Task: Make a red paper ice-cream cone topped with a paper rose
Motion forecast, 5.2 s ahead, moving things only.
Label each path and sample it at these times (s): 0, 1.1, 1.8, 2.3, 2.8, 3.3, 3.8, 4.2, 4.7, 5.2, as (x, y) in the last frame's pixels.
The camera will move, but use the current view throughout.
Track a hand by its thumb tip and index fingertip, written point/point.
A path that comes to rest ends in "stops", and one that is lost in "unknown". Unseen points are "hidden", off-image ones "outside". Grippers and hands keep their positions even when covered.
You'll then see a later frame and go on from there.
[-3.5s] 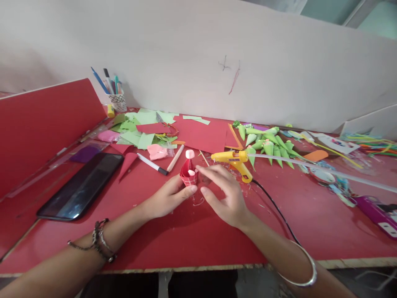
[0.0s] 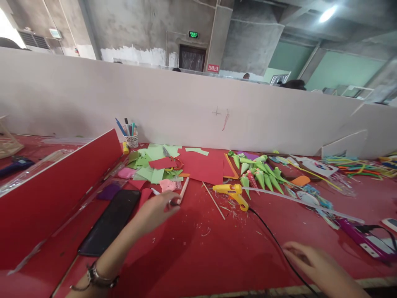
open red paper cone: (145, 197) hidden (187, 228) (184, 227) (187, 230) (187, 230) (187, 230) (189, 233) (193, 230) (196, 235)
peach paint marker: (183, 190) (181, 196) (190, 186) (194, 234) (211, 228) (258, 202) (260, 193) (280, 207) (291, 213) (288, 267)
yellow hot glue gun: (233, 193) (233, 193) (233, 193) (233, 193) (233, 193) (233, 193) (238, 194) (257, 203) stops
left hand: (175, 207)/(179, 200) (167, 227)/(166, 222) (194, 269)/(193, 238) (192, 284)/(191, 242) (183, 288)/(189, 251) (179, 285)/(187, 250) (180, 287)/(187, 250) outside/(196, 256) (191, 286)/(200, 245) (190, 269)/(196, 245)

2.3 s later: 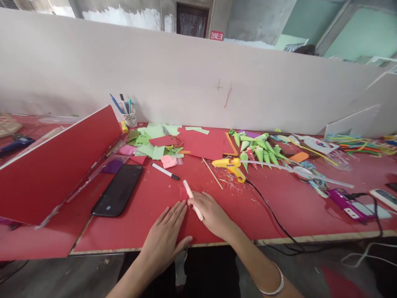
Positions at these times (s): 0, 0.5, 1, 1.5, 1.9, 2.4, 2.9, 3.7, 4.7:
open red paper cone: (184, 195) (187, 196) (187, 196) (187, 196) (189, 200) (193, 197) (195, 199) stops
peach paint marker: (193, 200) (209, 195) (254, 173) (257, 165) (275, 178) (284, 183) (276, 222) (271, 213) (200, 186)
yellow hot glue gun: (231, 166) (231, 166) (231, 166) (235, 166) (253, 174) stops
left hand: (192, 237)/(191, 207) (184, 239)/(189, 213) (181, 238)/(187, 212) (181, 239)/(187, 213) (188, 248)/(195, 217) (191, 238)/(198, 208) (189, 225)/(195, 206) (164, 231)/(162, 242) (184, 222)/(200, 206)
right hand: (200, 209)/(188, 206) (209, 204)/(203, 200) (239, 180)/(246, 177) (242, 177)/(245, 176) (260, 186)/(266, 186) (266, 187)/(275, 188) (266, 228)/(262, 216) (251, 200)/(246, 204) (190, 182)/(195, 190)

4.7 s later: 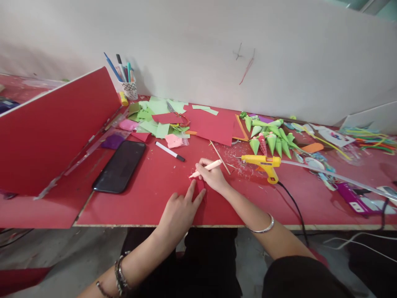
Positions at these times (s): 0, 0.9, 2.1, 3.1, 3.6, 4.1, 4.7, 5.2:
peach paint marker: (207, 169) (211, 168) (209, 172) (220, 170) (213, 175) (220, 174) (213, 178) (217, 177)
left hand: (187, 203)/(204, 189) (186, 205)/(203, 189) (189, 207)/(204, 191) (192, 211)/(203, 195) (194, 212)/(202, 196) (195, 214)/(203, 197) (197, 213)/(202, 204) (197, 212)/(203, 200)
right hand: (196, 165)/(201, 173) (202, 165)/(206, 173) (199, 168)/(203, 177) (211, 166)/(214, 175) (202, 172)/(206, 181) (210, 170)/(214, 180) (202, 175)/(206, 184) (207, 174)/(211, 183)

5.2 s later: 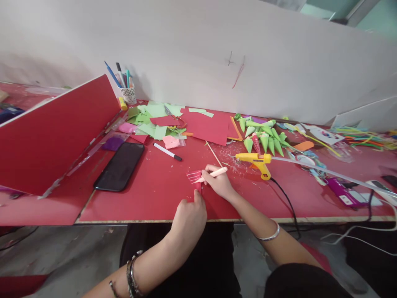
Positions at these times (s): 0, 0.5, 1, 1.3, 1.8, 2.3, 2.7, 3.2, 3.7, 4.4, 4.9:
open red paper cone: (195, 179) (196, 179) (195, 178) (195, 178) (195, 178) (197, 168) (196, 159) (196, 158) (196, 158) (202, 159) (204, 160)
peach paint marker: (212, 175) (221, 172) (211, 179) (212, 179) (219, 176) (226, 166) (214, 161) (213, 160) (211, 161) (215, 161) (219, 161)
left hand: (194, 208)/(200, 197) (195, 209)/(200, 202) (197, 210)/(199, 205) (197, 210)/(199, 204) (192, 212)/(200, 200) (185, 194)/(195, 184) (186, 177)/(191, 174) (190, 177)/(194, 172) stops
right hand: (203, 172)/(207, 180) (210, 168)/(214, 178) (201, 175)/(204, 184) (202, 175)/(205, 184) (209, 172)/(213, 181) (215, 162)/(214, 165) (207, 156)/(203, 158) (207, 155)/(209, 161) (203, 157)/(206, 163) (207, 157)/(210, 163) (211, 158)/(213, 164)

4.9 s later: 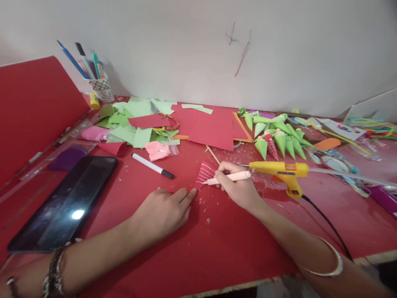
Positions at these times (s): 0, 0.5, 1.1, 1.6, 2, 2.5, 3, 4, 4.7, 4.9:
open red paper cone: (205, 175) (203, 174) (203, 175) (203, 174) (203, 175) (202, 174) (203, 174) (203, 175) (191, 183) (187, 184)
peach paint marker: (228, 178) (223, 180) (223, 180) (224, 180) (220, 181) (221, 182) (223, 181) (216, 173) (214, 184) (219, 185)
left hand: (186, 205)/(193, 192) (186, 206)/(193, 193) (186, 205)/(193, 191) (185, 207)/(193, 192) (187, 204)/(191, 197) (184, 205)/(191, 197) (184, 205)/(190, 197) (191, 195)/(186, 180) (192, 186)/(191, 178) (192, 187)/(191, 178)
right hand: (216, 173)/(220, 182) (213, 173)/(215, 182) (212, 175)/(215, 185) (214, 172)/(215, 183) (210, 175)/(213, 185) (209, 176)/(212, 186) (213, 175)/(214, 186) (211, 179)/(207, 170) (205, 192)/(202, 186) (206, 189)/(205, 182)

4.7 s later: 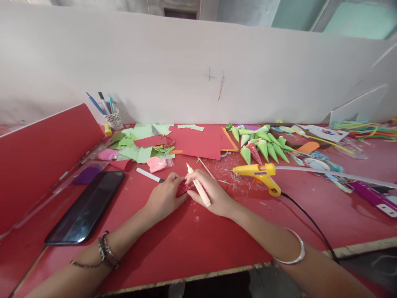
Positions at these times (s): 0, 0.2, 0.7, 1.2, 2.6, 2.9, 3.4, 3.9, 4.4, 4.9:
open red paper cone: (183, 187) (182, 189) (186, 192) (191, 184) (191, 182) (191, 184) (187, 188) (183, 182) stops
peach paint marker: (198, 185) (201, 185) (201, 190) (209, 183) (210, 178) (211, 179) (206, 185) (218, 182) (214, 188) (215, 186)
left hand: (185, 191)/(185, 185) (185, 192)/(184, 185) (187, 201)/(188, 173) (190, 191)/(186, 208) (194, 198)/(193, 217) (195, 200)/(194, 217) (189, 188)/(193, 194) (187, 185)/(187, 197) (188, 187)/(187, 199) (187, 186)/(185, 195)
right hand: (192, 192)/(189, 187) (192, 189)/(190, 183) (185, 199)/(192, 186) (196, 182)/(201, 177) (196, 183)/(204, 174) (195, 183)/(204, 176) (192, 191)/(197, 182) (209, 177)/(198, 175) (199, 185)/(194, 181) (201, 183)/(196, 180)

